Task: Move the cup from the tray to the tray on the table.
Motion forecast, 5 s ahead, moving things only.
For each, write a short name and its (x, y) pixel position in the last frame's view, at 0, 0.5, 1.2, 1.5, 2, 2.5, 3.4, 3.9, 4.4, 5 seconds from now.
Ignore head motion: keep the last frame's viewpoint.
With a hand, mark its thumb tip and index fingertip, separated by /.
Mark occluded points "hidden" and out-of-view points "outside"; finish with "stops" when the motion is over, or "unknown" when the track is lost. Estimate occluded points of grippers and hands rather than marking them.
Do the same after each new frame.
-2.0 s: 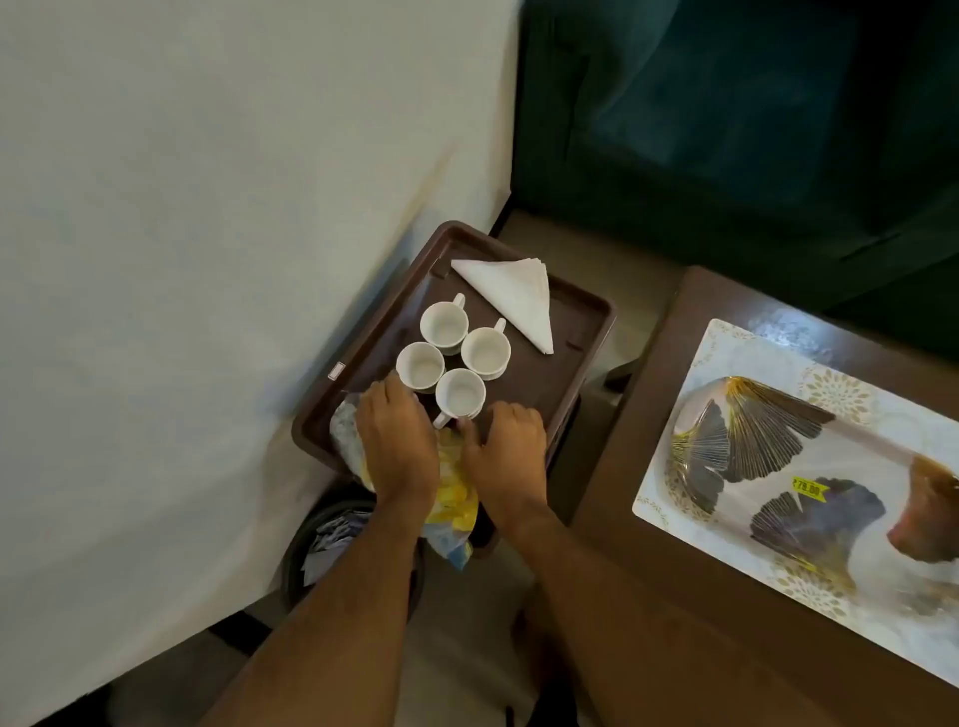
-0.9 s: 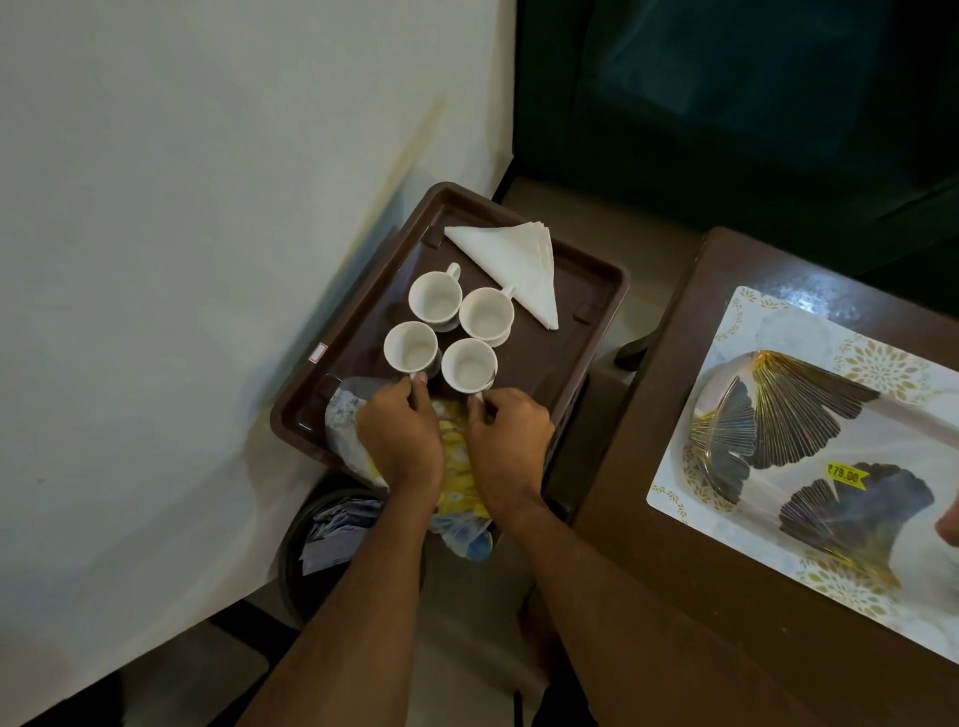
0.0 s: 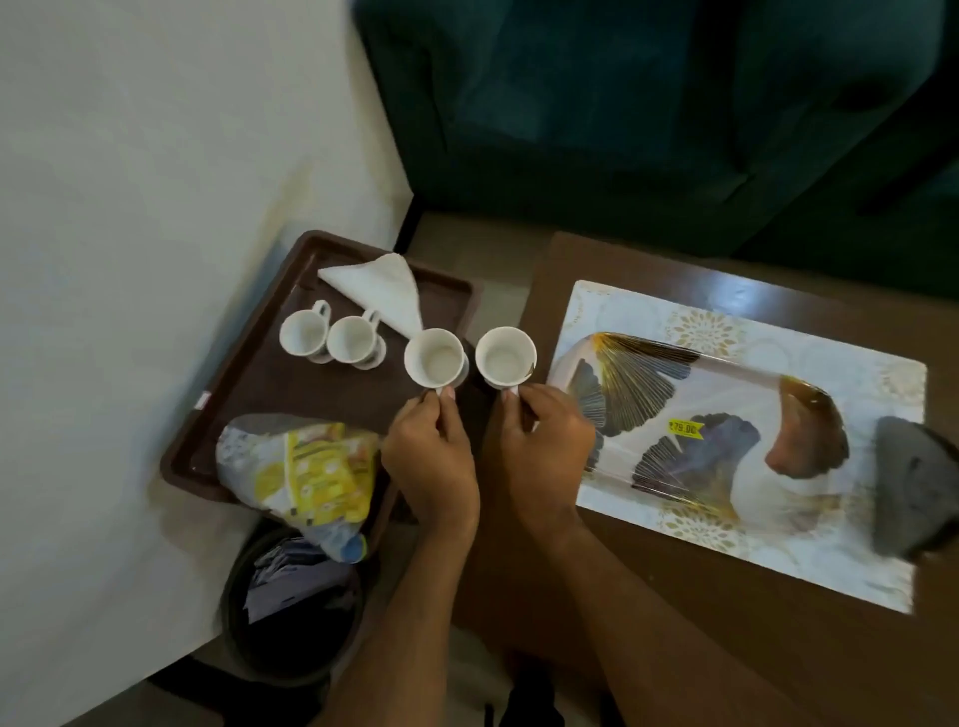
white cup: (435, 360) (621, 407) (655, 441) (659, 440) stops
white cup: (505, 357) (696, 410) (730, 460) (732, 458) (733, 458) (722, 460) stops
white cup: (304, 333) (304, 333) (304, 333) (304, 333) (304, 333) (304, 333) (304, 333) (318, 331) (312, 346) (313, 351)
left hand: (440, 391)/(450, 427) (623, 442)/(627, 463) (655, 475)/(655, 489) (661, 475)/(659, 485) (669, 471)/(658, 476) (662, 455)/(627, 439) (312, 325)/(300, 308) (296, 323)/(311, 291) (284, 367)/(283, 359) (302, 374)/(306, 390)
right hand: (512, 392)/(510, 395) (694, 449)/(688, 453) (725, 498)/(724, 496) (724, 494)/(722, 498) (722, 493)/(727, 495) (747, 467)/(771, 465) (403, 353)/(392, 314) (384, 339)/(373, 311) (396, 364)/(395, 357) (375, 370)/(378, 376)

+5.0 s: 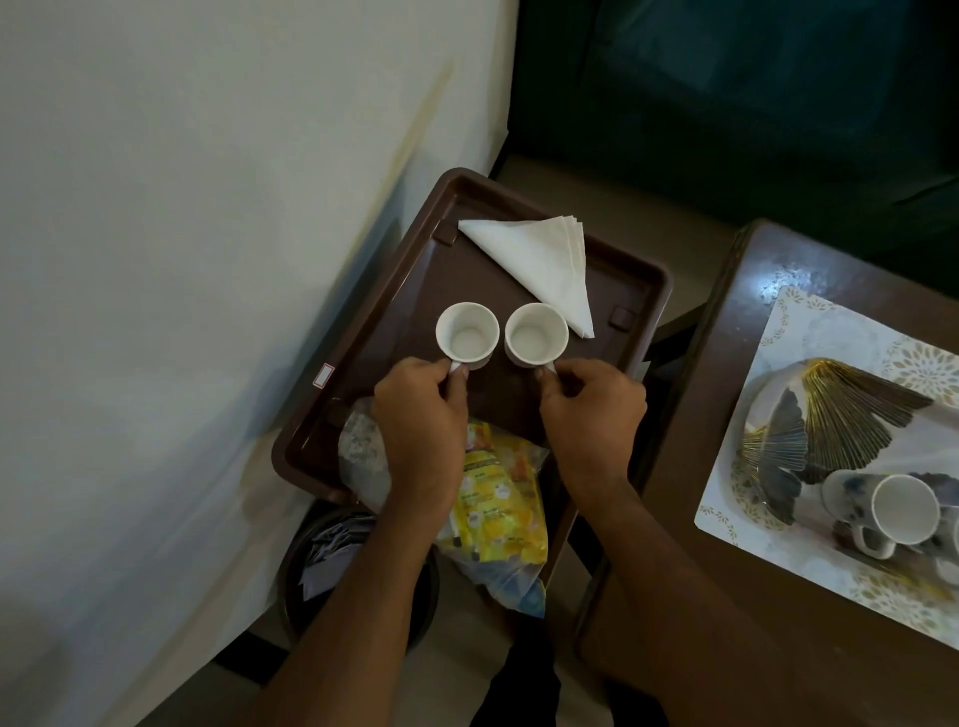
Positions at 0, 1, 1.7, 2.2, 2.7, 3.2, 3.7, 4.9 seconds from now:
white cup: (890, 507) (890, 507) (890, 507) (890, 507) (890, 507) (890, 507) (890, 507) (868, 496)
white cup: (468, 333) (821, 365) (907, 419) (952, 424) (954, 427) (947, 433) (932, 430) (931, 432)
white cup: (536, 334) (912, 378) outside outside outside outside stops
left hand: (455, 362)/(455, 381) (809, 403)/(794, 396) (867, 414)/(873, 411) (957, 416)/(911, 370) outside/(949, 386) outside/(928, 390) (927, 465)/(919, 387) (933, 541)/(897, 470)
right hand: (546, 368)/(547, 376) (930, 421)/(931, 409) outside outside outside outside outside outside

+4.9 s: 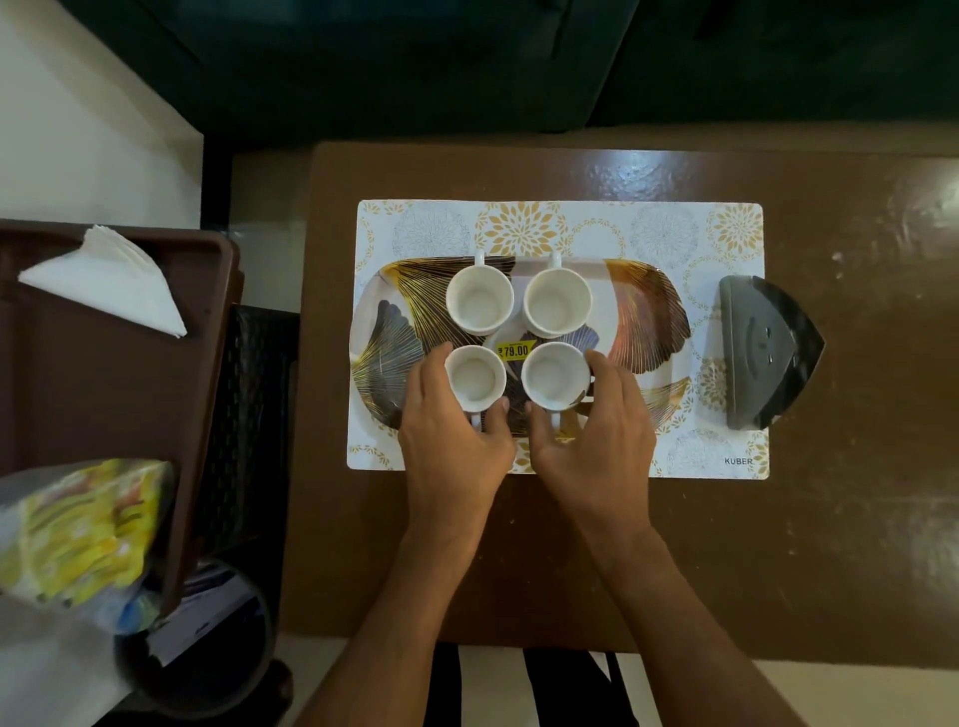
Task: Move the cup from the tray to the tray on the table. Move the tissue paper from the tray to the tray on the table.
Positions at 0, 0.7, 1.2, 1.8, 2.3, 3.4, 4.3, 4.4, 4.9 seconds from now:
folded white tissue paper: (109, 279) (109, 279) (109, 279) (109, 279) (109, 279) (97, 301) (322, 342) (366, 343) (611, 339)
left hand: (508, 400)/(454, 350) (516, 395)/(466, 344) (516, 388)/(454, 332) (273, 333)/(209, 292) (122, 318)/(87, 294) (74, 320)/(98, 309) (289, 328)/(321, 320) (335, 325)/(361, 319) (565, 319)/(568, 308)
right hand: (529, 404)/(582, 359) (533, 401)/(581, 361) (529, 398)/(599, 351) (295, 317)/(349, 254) (128, 278)/(133, 244) (113, 304)/(132, 243) (339, 312)/(356, 283) (385, 314)/(402, 277) (632, 326)/(647, 275)

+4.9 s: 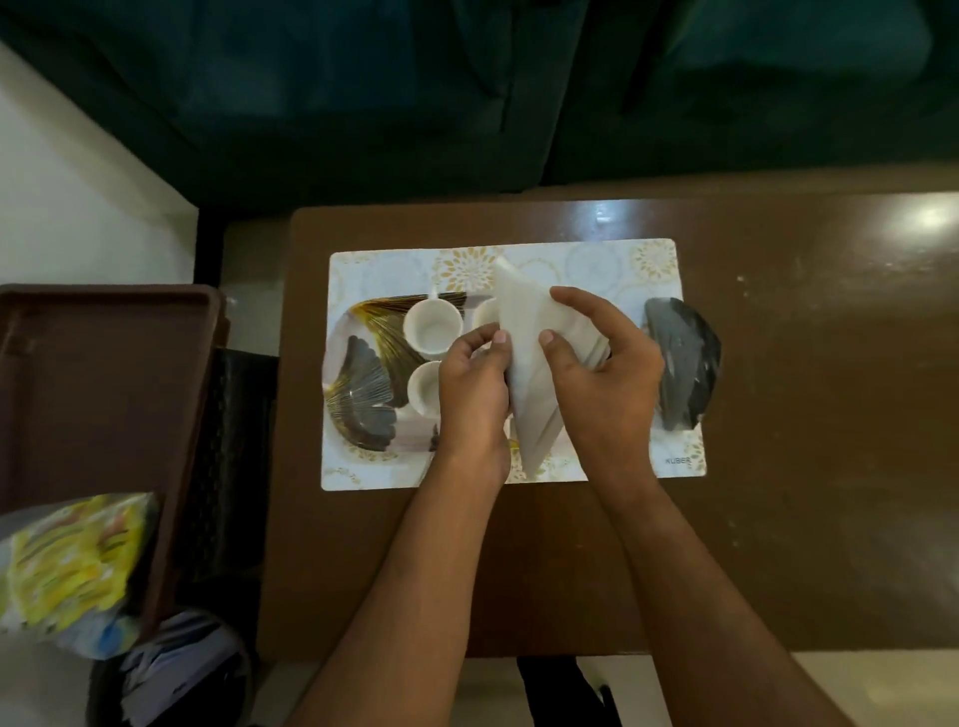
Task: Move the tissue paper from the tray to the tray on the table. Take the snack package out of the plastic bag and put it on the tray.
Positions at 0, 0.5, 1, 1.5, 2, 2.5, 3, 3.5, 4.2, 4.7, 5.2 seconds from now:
folded white tissue paper: (533, 345) (718, 317) (733, 316) (722, 309) (721, 311) (699, 311) (628, 367) hidden hidden hidden hidden
clear plastic zip bag: (72, 570) (72, 570) (72, 570) (72, 570) (72, 570) (72, 570) (72, 570) (72, 570) (159, 554) (119, 428) (145, 442)
yellow snack packet: (75, 562) (75, 562) (75, 562) (75, 562) (75, 562) (75, 562) (75, 562) (75, 562) (79, 588) (24, 476) (60, 482)
left hand: (501, 334)/(505, 326) (639, 338)/(636, 328) (670, 353)/(661, 338) (690, 357)/(678, 342) (689, 355)/(682, 344) (628, 328)/(616, 308) (332, 364)/(323, 335) (53, 491)/(48, 463) (7, 528)/(8, 492) outside/(32, 481) (48, 481)/outside
right hand: (551, 333)/(557, 291) (719, 315)/(754, 267) (725, 336)/(749, 289) (730, 337)/(735, 300) (717, 333)/(725, 305) (683, 308)/(700, 281) (380, 366)/(384, 326) (101, 489)/(110, 451) (24, 560)/(103, 503) (14, 475)/(114, 420) (69, 454)/(111, 430)

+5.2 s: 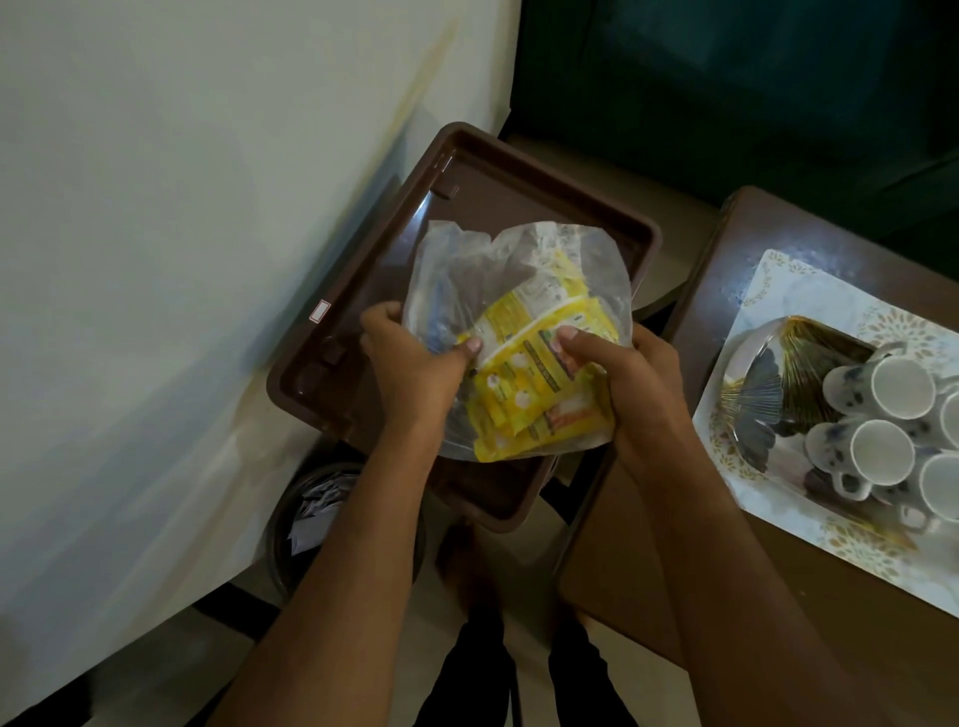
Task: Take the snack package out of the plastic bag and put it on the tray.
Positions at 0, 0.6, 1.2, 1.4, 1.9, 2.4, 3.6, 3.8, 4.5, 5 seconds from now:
clear plastic zip bag: (518, 337) (517, 294) (498, 293) (503, 302) (528, 318) (531, 335) (525, 353) (525, 318) (524, 326) (522, 335)
yellow snack packet: (533, 357) (528, 302) (514, 298) (507, 298) (509, 301) (516, 314) (496, 324) (497, 296) (499, 286) (507, 300)
yellow snack packet: hidden hidden hidden hidden hidden hidden (501, 291) (526, 218) (504, 203) (504, 203)
left hand: (483, 341)/(409, 311) (531, 320)/(521, 317) (501, 385)/(483, 288) (531, 382)/(520, 307) (532, 385)/(503, 338) (499, 410)/(505, 351) (484, 353)/(476, 344) (490, 354)/(477, 343) (450, 348)/(448, 342) (438, 339)/(444, 338)
right hand: (566, 338)/(575, 328) (550, 322)/(566, 315) (566, 316)/(611, 302) (557, 327)/(592, 316) (550, 340)/(565, 324) (548, 356)/(559, 361) (587, 330)/(593, 334) (595, 325)/(602, 313) (622, 316)/(632, 296) (628, 312)/(635, 292)

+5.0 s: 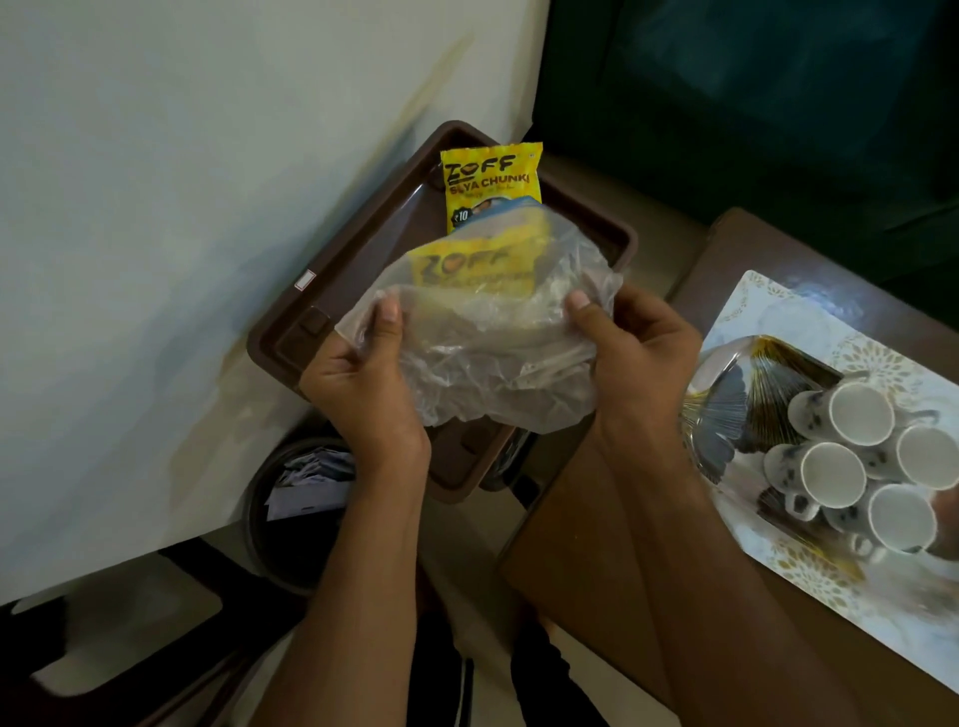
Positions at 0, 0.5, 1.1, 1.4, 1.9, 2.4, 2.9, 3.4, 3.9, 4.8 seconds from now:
clear plastic zip bag: (491, 322) (452, 304) (412, 336) (399, 355) (400, 340) (368, 356) (364, 356) (299, 386) (232, 456) (319, 520)
yellow snack packet: (477, 285) (479, 277) (484, 326) stops
left hand: (394, 305)/(396, 303) (336, 284)/(349, 308) (300, 299)/(286, 264) (297, 295)/(294, 292) (372, 356)/(317, 296) (355, 363)/(318, 302) (345, 386)/(287, 352) (281, 409)/(286, 380) (210, 426)/(232, 428) (303, 529)/(305, 519)
right hand: (577, 301)/(587, 285) (557, 295)/(569, 282) (517, 302)/(528, 325) (478, 312)/(510, 299) (459, 367)/(476, 330) (406, 364)/(432, 335) (410, 389)/(410, 364) (315, 399)/(318, 350) (221, 487)/(215, 452) (336, 510)/(334, 503)

